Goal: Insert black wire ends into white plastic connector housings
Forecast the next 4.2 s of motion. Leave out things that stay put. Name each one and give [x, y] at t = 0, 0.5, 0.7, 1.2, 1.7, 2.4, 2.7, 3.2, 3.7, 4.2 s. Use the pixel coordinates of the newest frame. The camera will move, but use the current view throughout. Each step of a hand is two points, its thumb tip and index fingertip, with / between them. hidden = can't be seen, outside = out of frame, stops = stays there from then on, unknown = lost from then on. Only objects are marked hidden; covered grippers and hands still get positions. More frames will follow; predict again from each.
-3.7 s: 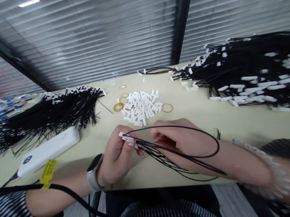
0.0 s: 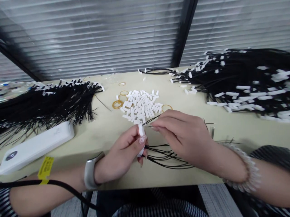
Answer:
black wire harness with white connectors: [159, 145] [159, 146] [161, 150] [163, 139] [155, 139] [166, 136] [163, 139] stops
left hand: [147, 137]/[146, 144] [149, 140]/[147, 148] [150, 144]/[147, 152] [146, 133]/[143, 141] [144, 130]/[142, 140] [144, 131]/[143, 138] [146, 136]/[146, 144] [147, 137]/[146, 145] [148, 138]/[146, 146] [148, 140]/[145, 148]
right hand: [161, 125]/[153, 132] [160, 131]/[155, 137] [163, 130]/[153, 136] [168, 122]/[164, 125] [162, 136]/[168, 142] [187, 102]/[183, 93] [165, 122]/[166, 128] [164, 124]/[169, 132] [164, 125]/[168, 131] [165, 125]/[167, 130]

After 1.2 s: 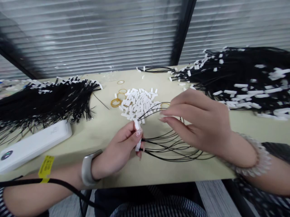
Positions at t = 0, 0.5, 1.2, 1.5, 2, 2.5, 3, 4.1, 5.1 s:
black wire harness with white connectors: [162, 136] [154, 137] [165, 133] [161, 136] [160, 137] [161, 138] [162, 138] [159, 146] [157, 127]
left hand: [145, 131]/[142, 139] [143, 128]/[141, 138] [143, 128]/[142, 136] [145, 134]/[145, 142] [146, 135]/[145, 143] [147, 136]/[145, 144] [146, 138]/[144, 145] [149, 141]/[145, 149] [136, 124]/[137, 131]
right hand: [167, 120]/[163, 122] [161, 134]/[167, 140] [186, 99]/[182, 90] [164, 120]/[165, 125] [163, 122]/[168, 130] [163, 123]/[167, 129] [164, 122]/[166, 128] [156, 127]/[156, 133] [164, 125]/[162, 127]

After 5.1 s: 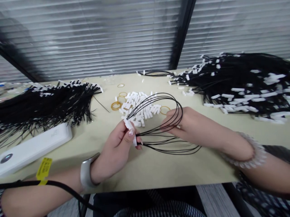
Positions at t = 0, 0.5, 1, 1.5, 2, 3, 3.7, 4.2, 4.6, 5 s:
black wire harness with white connectors: [156, 130] [155, 128] [151, 126] [154, 123] [158, 126] [160, 143] [156, 134] [155, 127] [162, 132] [167, 139]
left hand: [136, 127]/[137, 134] [133, 126]/[136, 131] [132, 126]/[134, 132] [130, 124]/[133, 130] [132, 122]/[135, 126] [145, 139]/[143, 147] [143, 129]/[140, 137] [136, 124]/[136, 131] [139, 129]/[140, 135] [144, 138]/[143, 146]
right hand: [164, 128]/[161, 130] [168, 157]/[179, 163] [159, 139]/[159, 137] [179, 113]/[179, 118] [240, 80]/[252, 43] [163, 126]/[158, 132] [163, 129]/[166, 132] [177, 108]/[174, 109] unknown

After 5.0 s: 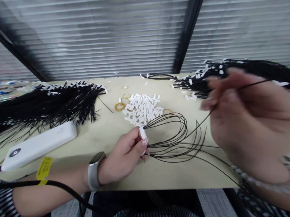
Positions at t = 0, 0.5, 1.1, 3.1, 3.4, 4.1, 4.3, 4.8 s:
black wire harness with white connectors: [171, 140] [164, 146] [163, 149] [163, 129] [163, 129] [161, 133] [162, 140] [163, 144]
left hand: [148, 138]/[146, 147] [149, 144]/[147, 151] [151, 147]/[147, 155] [141, 128]/[140, 134] [141, 126]/[139, 132] [144, 128]/[142, 135] [147, 133]/[145, 141] [149, 138]/[145, 146]
right hand: [227, 91]/[235, 73] [167, 130]/[164, 135] [166, 132]/[166, 140] [152, 141]/[141, 145] [168, 122]/[169, 123] [173, 127]/[165, 121] [166, 129]/[162, 132] [167, 130]/[163, 134]

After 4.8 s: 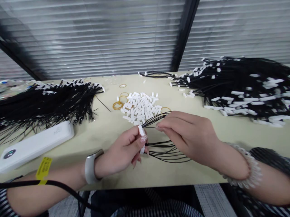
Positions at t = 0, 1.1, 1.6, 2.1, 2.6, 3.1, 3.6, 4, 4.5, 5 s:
black wire harness with white connectors: [161, 142] [162, 139] [153, 123] [150, 122] [155, 123] [160, 133] [158, 144] [157, 146] [165, 134] [167, 133]
left hand: [147, 136]/[143, 144] [146, 133]/[143, 141] [133, 121]/[136, 124] [134, 122]/[137, 125] [137, 124]/[138, 131] [142, 129]/[141, 137] [147, 139]/[145, 147] [149, 139]/[147, 147] [144, 128]/[141, 135] [142, 128]/[141, 134]
right hand: [164, 127]/[161, 132] [165, 122]/[160, 124] [165, 135]/[164, 139] [166, 132]/[171, 136] [181, 105]/[177, 82] [172, 117]/[167, 118] [156, 128]/[156, 133] [155, 129]/[156, 134] [207, 86]/[210, 71] [240, 76]/[248, 67]

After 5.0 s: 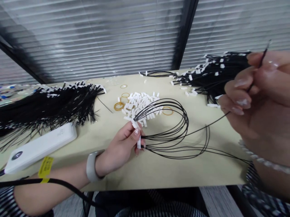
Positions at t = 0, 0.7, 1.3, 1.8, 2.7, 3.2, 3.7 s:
black wire harness with white connectors: [168, 134] [166, 134] [160, 127] [159, 125] [163, 133] [156, 140] [170, 163]
left hand: [143, 129]/[142, 135] [142, 129]/[141, 135] [139, 124]/[138, 130] [136, 123]/[136, 128] [143, 131]/[143, 138] [146, 133]/[147, 143] [145, 139]/[147, 150]
right hand: [244, 73]/[252, 63] [227, 82]/[230, 76] [241, 79]/[241, 69] [179, 122]/[177, 124] [176, 115]/[168, 115] [154, 133]/[154, 141] [151, 142]/[171, 149]

